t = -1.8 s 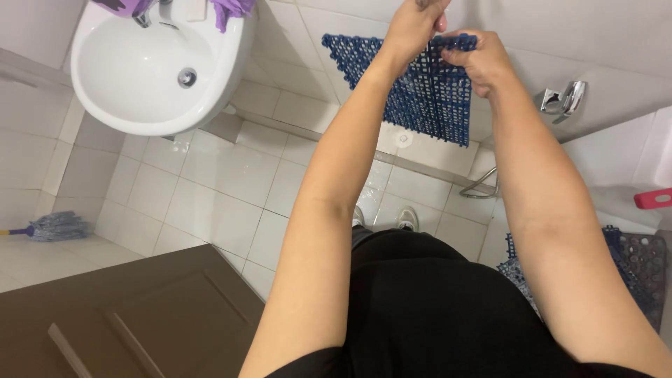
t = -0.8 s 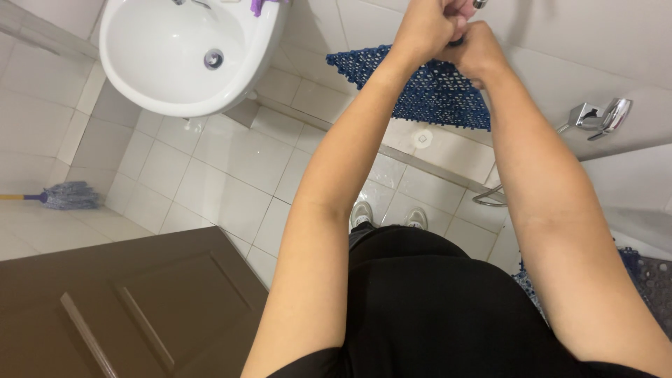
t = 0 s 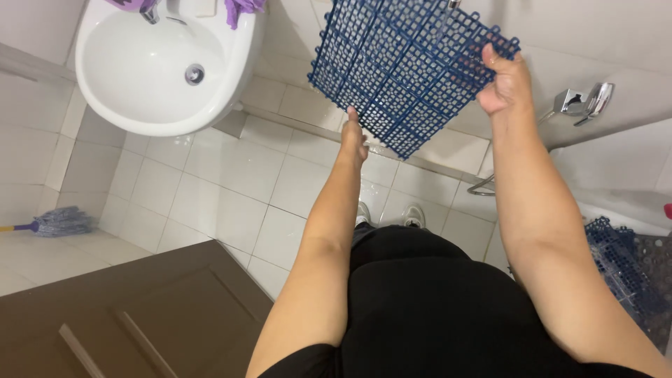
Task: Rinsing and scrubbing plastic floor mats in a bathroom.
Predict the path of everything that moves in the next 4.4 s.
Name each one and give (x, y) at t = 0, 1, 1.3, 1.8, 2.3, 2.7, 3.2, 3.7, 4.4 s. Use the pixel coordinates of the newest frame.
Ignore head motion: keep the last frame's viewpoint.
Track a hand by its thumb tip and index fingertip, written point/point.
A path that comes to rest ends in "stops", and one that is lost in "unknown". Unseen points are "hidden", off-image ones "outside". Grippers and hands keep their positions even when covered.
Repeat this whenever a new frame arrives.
blue plastic grid floor mat: (407, 69) (395, 66) (397, 65) (406, 94) (416, 92) (411, 87) (411, 82) (404, 77) (403, 76)
left hand: (350, 109)/(357, 116) (340, 107)/(340, 105) (339, 106)/(338, 104) (364, 90)/(362, 89) (379, 80)/(378, 77) (389, 67)/(386, 63) (391, 75)/(398, 50) (416, 36)/(421, 22) (411, 33)/(410, 14)
right hand: (486, 45)/(486, 36) (465, 97)/(474, 91) (461, 102)/(478, 85) (443, 28)/(446, 26) (427, 20)/(429, 19) (445, 24)/(457, 1) (431, 54)/(437, 44) (420, 41)/(426, 33) (414, 40)/(419, 29)

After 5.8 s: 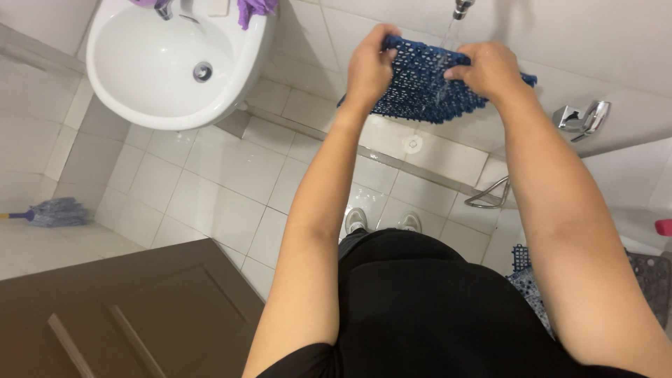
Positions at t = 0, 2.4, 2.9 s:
blue plastic grid floor mat: (428, 82) (446, 73) (442, 70)
left hand: (392, 50)/(395, 32) outside outside
right hand: (446, 76)/(456, 65) (448, 59)/(459, 36) (442, 51)/(459, 39)

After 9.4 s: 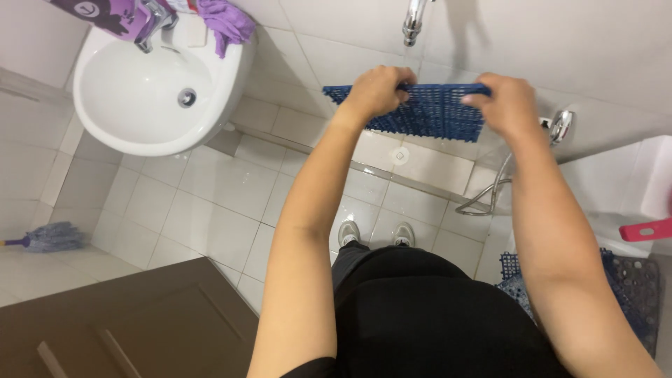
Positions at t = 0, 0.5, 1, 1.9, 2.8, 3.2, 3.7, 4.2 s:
blue plastic grid floor mat: (420, 109) (372, 107) (407, 107) (381, 118) (473, 95) (490, 109) (480, 111) (457, 115)
left hand: (400, 94)/(409, 82) (379, 81)/(375, 66) (387, 88)/(384, 76) (393, 198)/(397, 162) (398, 108)/(387, 101) (415, 108)/(403, 91) (401, 86)/(396, 61) (413, 102)/(415, 67)
right hand: (462, 99)/(475, 91) (387, 79)/(396, 62) (429, 95)/(441, 75) (401, 100)/(410, 64) (547, 112)/(560, 88) (555, 123)/(566, 106) (540, 118)/(550, 100) (511, 117)/(515, 101)

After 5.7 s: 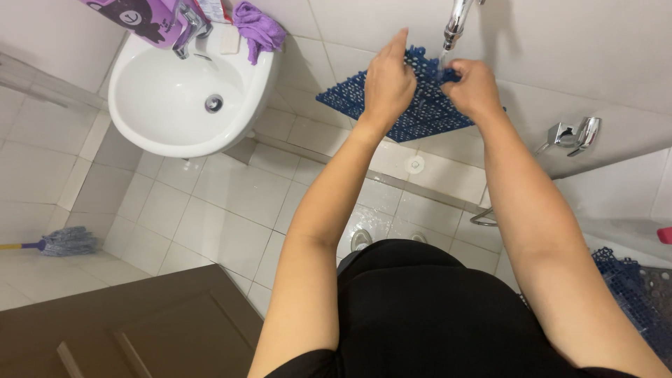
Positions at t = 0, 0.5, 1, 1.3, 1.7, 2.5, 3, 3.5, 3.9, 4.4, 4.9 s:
blue plastic grid floor mat: (412, 101) (398, 92) (389, 106) (344, 137) (272, 212) (183, 317) (165, 282) (130, 245) (167, 204) (268, 142) (308, 124)
right hand: (446, 88)/(443, 71) (431, 79)/(435, 71) (420, 94)/(418, 77) (364, 121)/(356, 109) (315, 178)/(300, 163) (256, 272)/(250, 261) (214, 252)/(207, 246) (180, 227)/(175, 222) (212, 190)/(208, 187) (305, 146)/(301, 138) (336, 129)/(333, 122)

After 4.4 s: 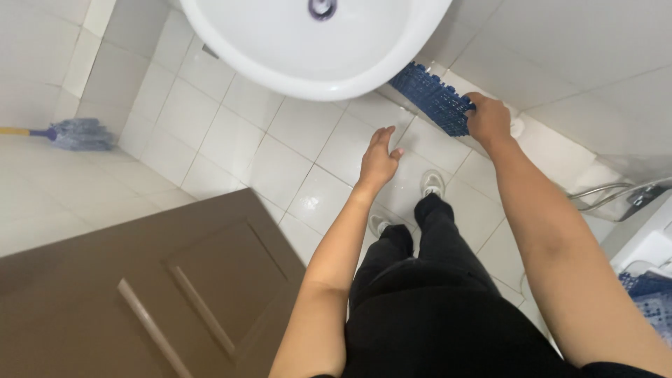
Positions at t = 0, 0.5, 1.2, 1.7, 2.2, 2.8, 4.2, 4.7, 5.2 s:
blue plastic grid floor mat: (430, 97) (448, 81) (460, 69) (471, 71) (462, 75) (467, 77) (479, 76) stops
left hand: (399, 149)/(390, 126) (456, 123)/(448, 107) (480, 113)/(471, 99) (479, 114)/(470, 100) (471, 118)/(462, 106) (473, 114)/(462, 103) (657, 330)/(653, 316) outside outside
right hand: (469, 112)/(464, 97) (485, 83)/(482, 72) (511, 88)/(503, 76) (515, 95)/(517, 72) (512, 85)/(508, 78) (511, 95)/(537, 77) outside outside outside

